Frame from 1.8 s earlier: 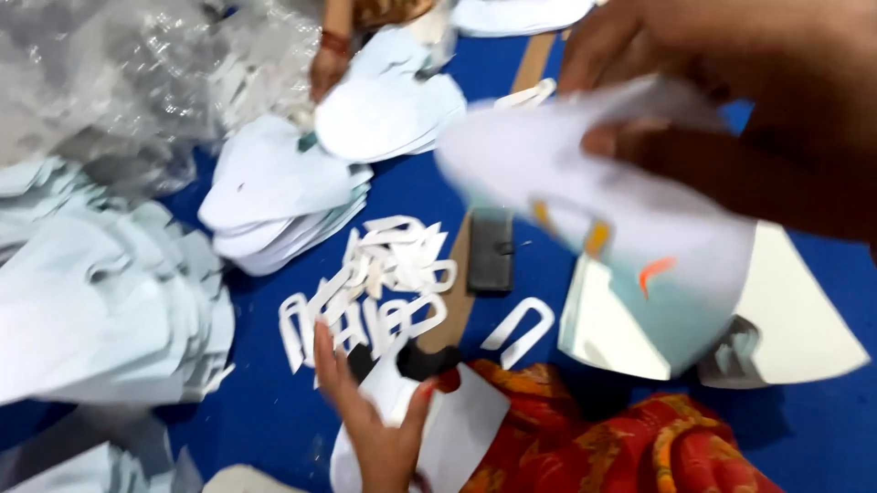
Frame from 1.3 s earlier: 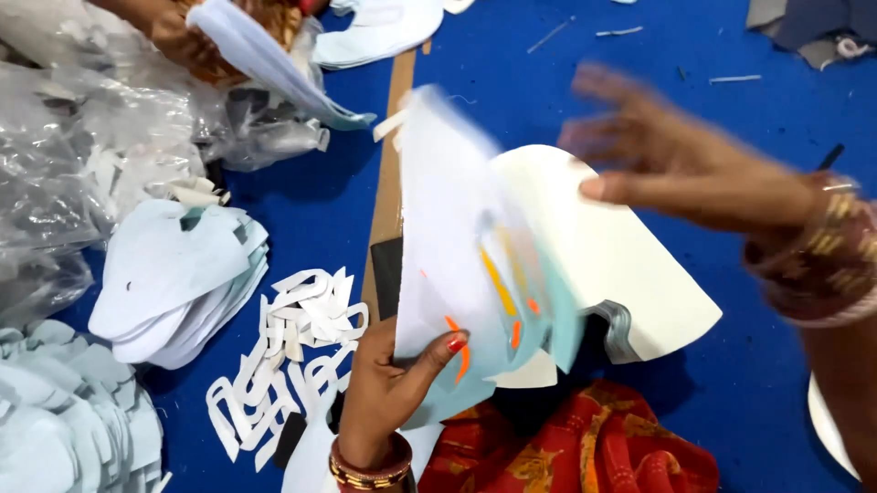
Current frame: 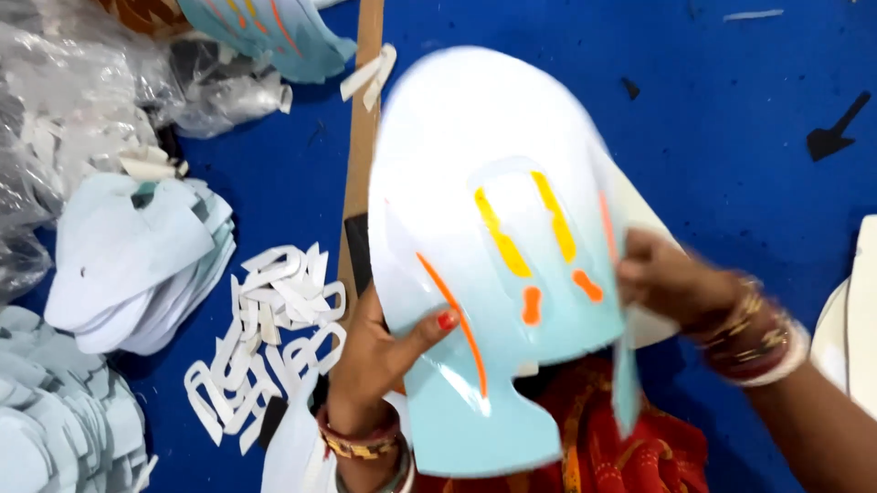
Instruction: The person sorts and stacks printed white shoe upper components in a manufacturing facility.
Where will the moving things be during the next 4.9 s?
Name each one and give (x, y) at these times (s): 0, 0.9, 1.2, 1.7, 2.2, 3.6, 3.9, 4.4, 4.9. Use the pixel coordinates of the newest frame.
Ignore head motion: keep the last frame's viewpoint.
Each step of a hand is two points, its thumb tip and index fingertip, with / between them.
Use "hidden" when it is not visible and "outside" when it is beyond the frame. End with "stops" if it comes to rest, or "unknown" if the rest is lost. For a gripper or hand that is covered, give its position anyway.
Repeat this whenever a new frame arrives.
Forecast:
white and mint printed shoe upper: (493, 240) (538, 222) stops
left hand: (449, 314)/(445, 276) (485, 283)/(467, 253) (487, 283)/(467, 252) (487, 285)/(467, 256) (489, 284)/(469, 258) (488, 286)/(468, 257) (489, 285)/(469, 258) (486, 285)/(466, 258) (484, 344)/(482, 323)
right hand: (622, 267)/(579, 240) (620, 240)/(632, 216) (622, 243)/(630, 224) (617, 245)/(635, 212) (616, 241)/(638, 198) (651, 298)/(649, 285) (641, 308)/(658, 285) (593, 313)/(600, 243) (516, 271)/(518, 209)

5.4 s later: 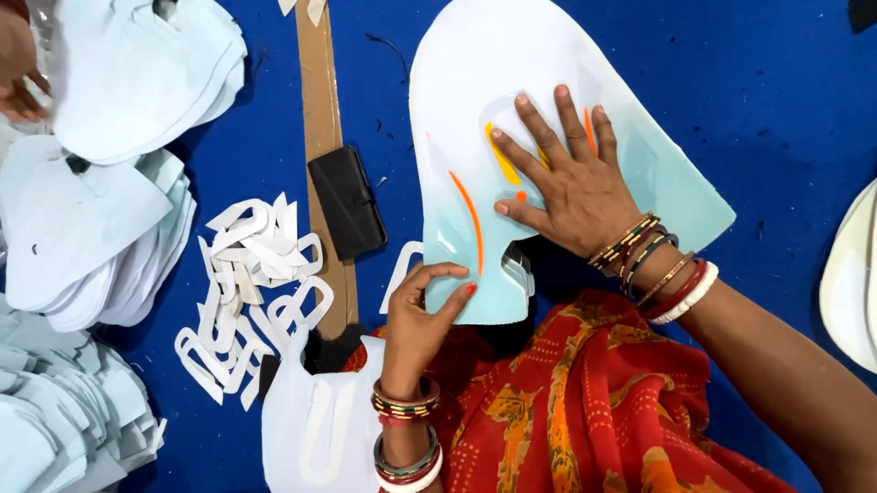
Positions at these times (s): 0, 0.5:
left hand: (473, 288)/(466, 274) (455, 256)/(443, 237)

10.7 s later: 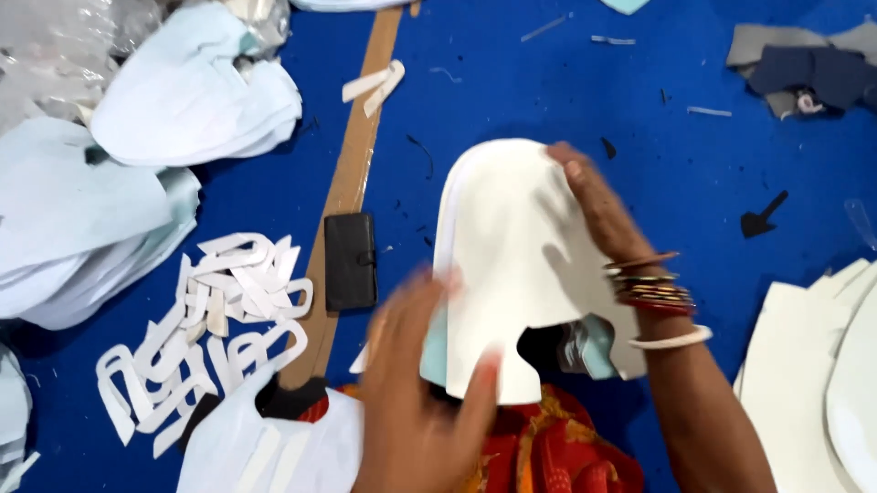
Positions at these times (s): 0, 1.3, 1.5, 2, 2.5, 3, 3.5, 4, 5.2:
white and mint printed shoe upper: (274, 449) (274, 449) outside outside (464, 339) (552, 262) (548, 253) (546, 256) (551, 261)
cream shoe lining sheet: (521, 267) (486, 282) (486, 282) (486, 282) (486, 282) hidden hidden hidden hidden
right hand: (561, 182)/(551, 162) (578, 348)/(572, 321) (486, 420)/(470, 393) outside/(335, 444) (604, 345)/(575, 312) (627, 279)/(626, 246) (614, 277)/(614, 253) (613, 279)/(613, 255) (635, 329)/(631, 294)

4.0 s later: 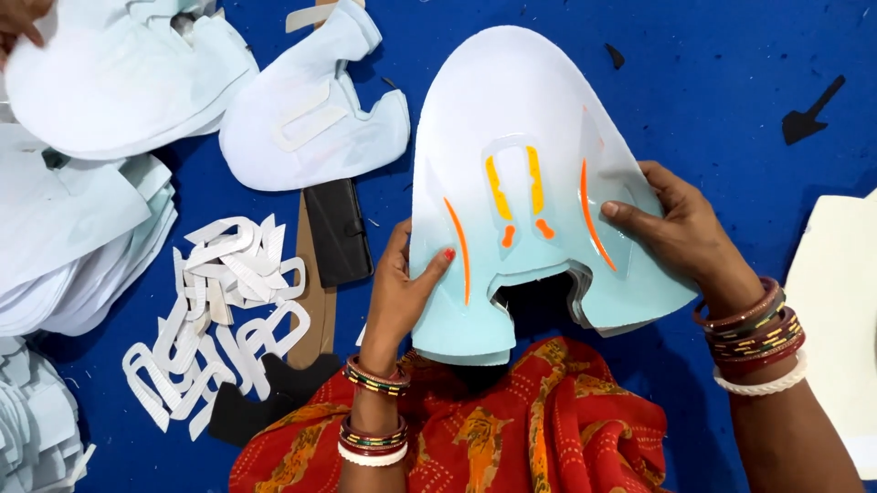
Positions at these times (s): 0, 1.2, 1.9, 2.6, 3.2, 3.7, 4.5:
left hand: (453, 253)/(432, 218) (457, 253)/(437, 222) (457, 253)/(436, 223) (457, 252)/(438, 225) (454, 252)/(436, 223) (453, 255)/(435, 225) (465, 321)/(460, 287)
right hand: (606, 209)/(609, 177) (634, 266)/(634, 222) (640, 274)/(629, 258) (641, 295)/(675, 279) (551, 316)/(576, 248) (520, 322)/(519, 258) (503, 268)/(496, 230)

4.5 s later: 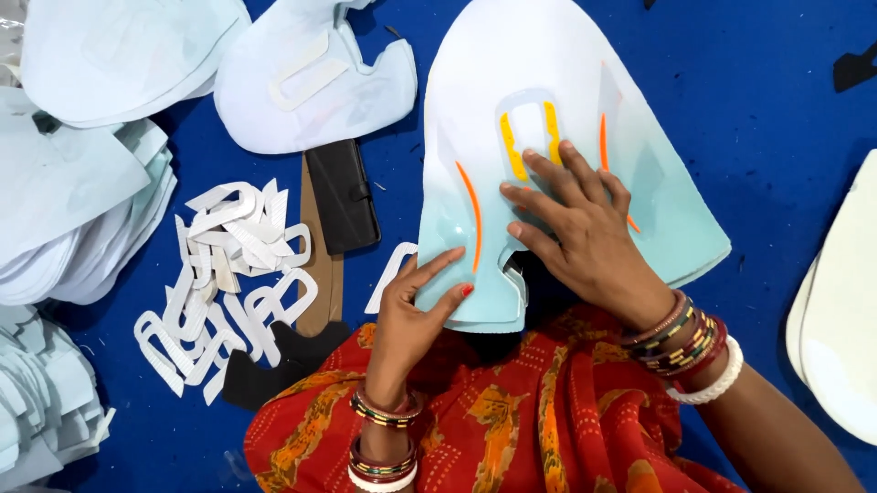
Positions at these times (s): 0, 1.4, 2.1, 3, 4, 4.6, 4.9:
left hand: (471, 291)/(466, 256) (467, 263)/(445, 224) (459, 182)/(439, 170) (531, 177)/(470, 129) (567, 228)/(466, 161) (569, 236)/(469, 175) (538, 221)/(474, 172)
right hand: (512, 235)/(504, 193) (499, 246)/(513, 184) (522, 206)/(509, 169) (602, 165)/(650, 106) outside (457, 92)/(485, 3) outside/(532, 50)

